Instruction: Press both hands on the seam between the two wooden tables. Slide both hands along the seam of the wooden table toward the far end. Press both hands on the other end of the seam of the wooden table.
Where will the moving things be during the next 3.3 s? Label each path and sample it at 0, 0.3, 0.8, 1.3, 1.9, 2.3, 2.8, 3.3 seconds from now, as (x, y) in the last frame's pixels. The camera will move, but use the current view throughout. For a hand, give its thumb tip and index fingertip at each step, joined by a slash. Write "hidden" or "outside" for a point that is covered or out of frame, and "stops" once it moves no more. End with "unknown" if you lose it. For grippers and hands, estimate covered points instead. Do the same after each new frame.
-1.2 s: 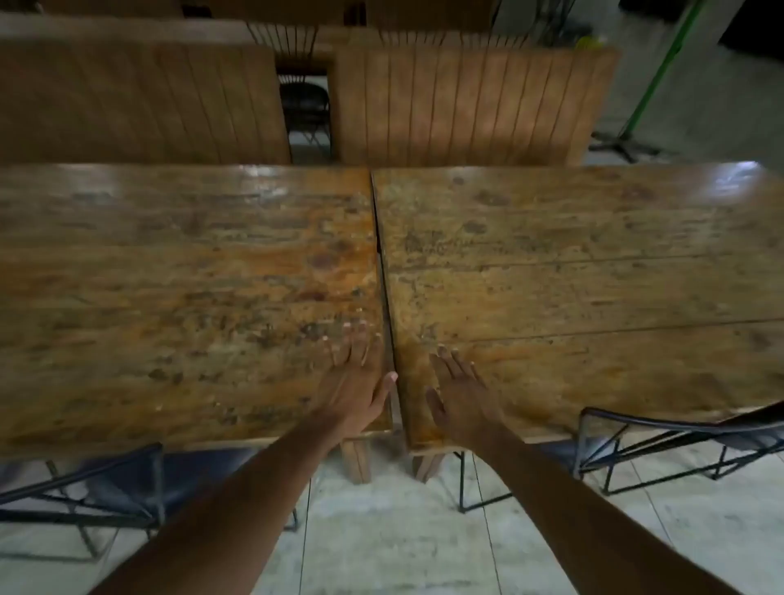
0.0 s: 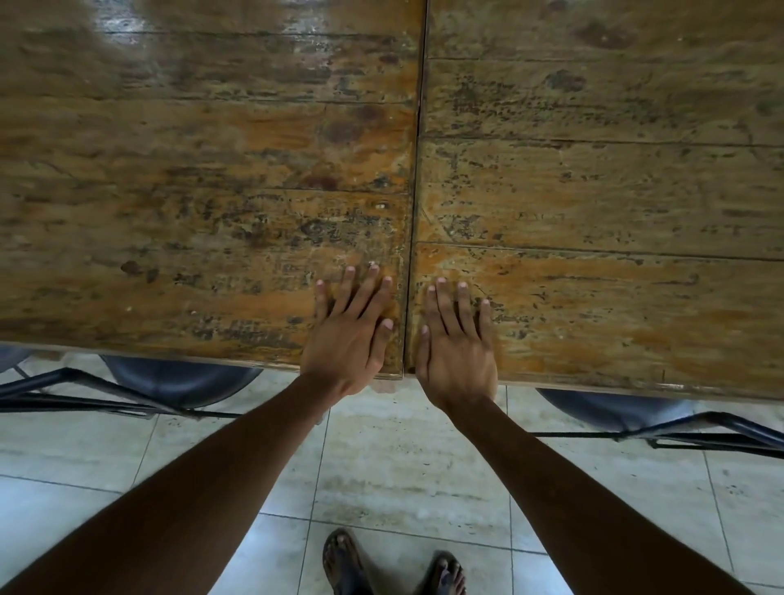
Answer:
left hand: (388, 319)/(385, 280) (388, 318)/(385, 277) outside unknown
right hand: (427, 328)/(436, 289) (423, 324)/(426, 280) (17, 290)/(3, 182) unknown

